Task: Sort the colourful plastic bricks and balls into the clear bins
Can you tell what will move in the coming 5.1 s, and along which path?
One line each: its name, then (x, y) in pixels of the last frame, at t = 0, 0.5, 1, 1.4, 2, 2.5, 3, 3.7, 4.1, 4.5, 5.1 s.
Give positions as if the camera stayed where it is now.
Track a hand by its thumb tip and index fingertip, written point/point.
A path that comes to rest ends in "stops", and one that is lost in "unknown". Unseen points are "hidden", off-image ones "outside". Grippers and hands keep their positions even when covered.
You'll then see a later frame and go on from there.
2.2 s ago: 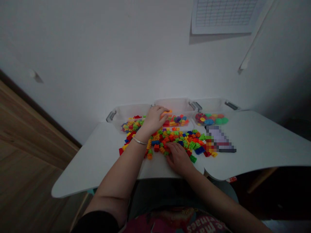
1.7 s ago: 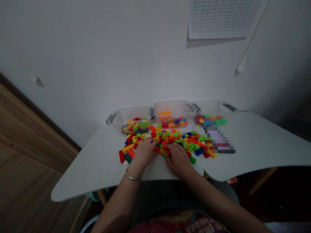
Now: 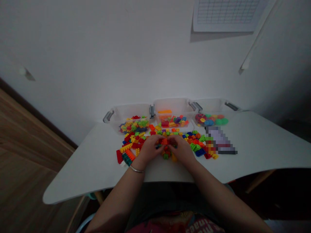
small red brick: (168, 142) (181, 110) hidden hidden hidden hidden hidden hidden hidden hidden hidden
chunky orange brick: (164, 141) (164, 141) (164, 141) (164, 141) (168, 137) (172, 134) (175, 109) hidden hidden hidden hidden
left hand: (163, 145)/(165, 139) (159, 141)/(162, 135) (159, 142)/(160, 136) (160, 142)/(161, 135) (165, 140)/(164, 131) (161, 139)/(163, 134) (160, 142)/(163, 141) (158, 140)/(159, 135) (161, 141)/(163, 135) (162, 140)/(164, 136) (163, 140)/(166, 142)
right hand: (169, 145)/(167, 141) (180, 113)/(179, 109) (172, 111)/(175, 116) (174, 109)/(172, 109) (167, 141)/(163, 136) (171, 136)/(168, 130) (174, 110)/(174, 108) (172, 113)/(172, 114) (170, 122)/(167, 118) (167, 135)/(164, 131) (166, 135)/(163, 130)

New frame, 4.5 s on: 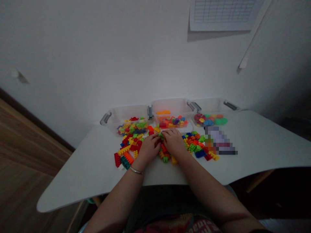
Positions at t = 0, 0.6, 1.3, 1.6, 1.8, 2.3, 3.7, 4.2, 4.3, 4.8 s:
lime green brick: hidden hidden (167, 128) (178, 112) (172, 111) (166, 124) stops
small orange brick: hidden hidden hidden hidden hidden hidden hidden (177, 126) (180, 117) (177, 119)
left hand: (159, 143)/(162, 139) (160, 143)/(163, 146) (160, 144)/(163, 142) (159, 144)/(162, 142) (158, 144)/(161, 142) stops
right hand: (164, 138)/(161, 133) (163, 138)/(161, 132) (169, 127)/(168, 124) (179, 114)/(179, 109) (173, 112)/(171, 108) (171, 113)/(168, 113) (170, 141)/(169, 137) (175, 126)/(173, 123) (179, 118)/(178, 115) (176, 114)/(177, 117)

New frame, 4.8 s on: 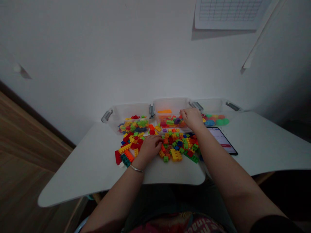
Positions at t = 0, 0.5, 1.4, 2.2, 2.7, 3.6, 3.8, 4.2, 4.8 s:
thin yellow-orange brick: hidden hidden (175, 130) (184, 121) (185, 108) hidden hidden hidden hidden
right hand: (181, 111)/(181, 115) (180, 110)/(179, 112) (173, 135)/(176, 131) (181, 122)/(183, 117) (186, 110)/(181, 108) (186, 108)/(183, 106) (181, 119)/(177, 117) (175, 133)/(169, 129) (173, 132)/(170, 126)

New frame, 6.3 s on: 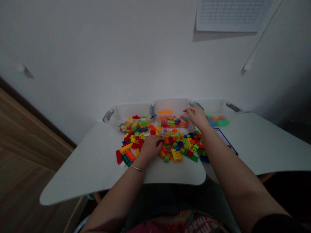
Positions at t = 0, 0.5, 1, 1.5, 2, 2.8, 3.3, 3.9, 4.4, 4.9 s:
small orange piece: (175, 131) (175, 131) (175, 131) (178, 129) (181, 124) (187, 113) hidden hidden hidden hidden
small yellow-orange piece: hidden hidden hidden hidden hidden (179, 131) (179, 131) (179, 131) (181, 129) (185, 125)
right hand: (188, 109)/(184, 112) (178, 127)/(175, 126) (179, 131)/(174, 126) (178, 131)/(178, 129) (180, 126)/(177, 121) (189, 110)/(188, 113) (189, 109)/(185, 111) (180, 131)/(179, 128) (180, 130)/(182, 129) (183, 128)/(181, 123)

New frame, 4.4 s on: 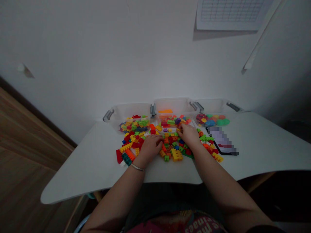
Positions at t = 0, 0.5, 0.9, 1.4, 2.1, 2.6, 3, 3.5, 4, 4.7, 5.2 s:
small yellow-orange piece: (179, 129) (182, 126) (196, 111) (184, 111) hidden hidden hidden hidden hidden hidden hidden
left hand: (161, 142)/(164, 141) (162, 142)/(165, 141) (161, 143)/(164, 142) (161, 143)/(164, 142) (161, 143)/(164, 141) (163, 140)/(166, 138) (165, 136)/(167, 133) (163, 130)/(164, 131) (165, 130)/(165, 130) (174, 145)/(174, 146) (167, 141)/(170, 140)
right hand: (178, 130)/(180, 129) (181, 128)/(179, 124) (195, 112)/(194, 110) (186, 113)/(182, 111) (188, 115)/(184, 112) (177, 147)/(175, 139) (177, 147)/(174, 141) (180, 146)/(175, 141) (181, 145)/(177, 140) (177, 145)/(176, 140) (185, 139)/(184, 134)

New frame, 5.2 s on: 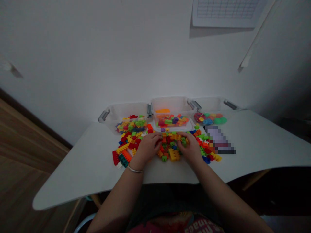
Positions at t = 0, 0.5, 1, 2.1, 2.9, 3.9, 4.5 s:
chunky yellow brick: (177, 137) (184, 105) (179, 119) stops
small yellow brick: hidden hidden hidden hidden (165, 138) (182, 110) hidden
right hand: (178, 140)/(178, 135) (185, 108)/(183, 104) (177, 111)/(177, 113) (166, 142)/(162, 133) (165, 141)/(164, 137) (185, 112)/(180, 109) (178, 112)/(179, 114)

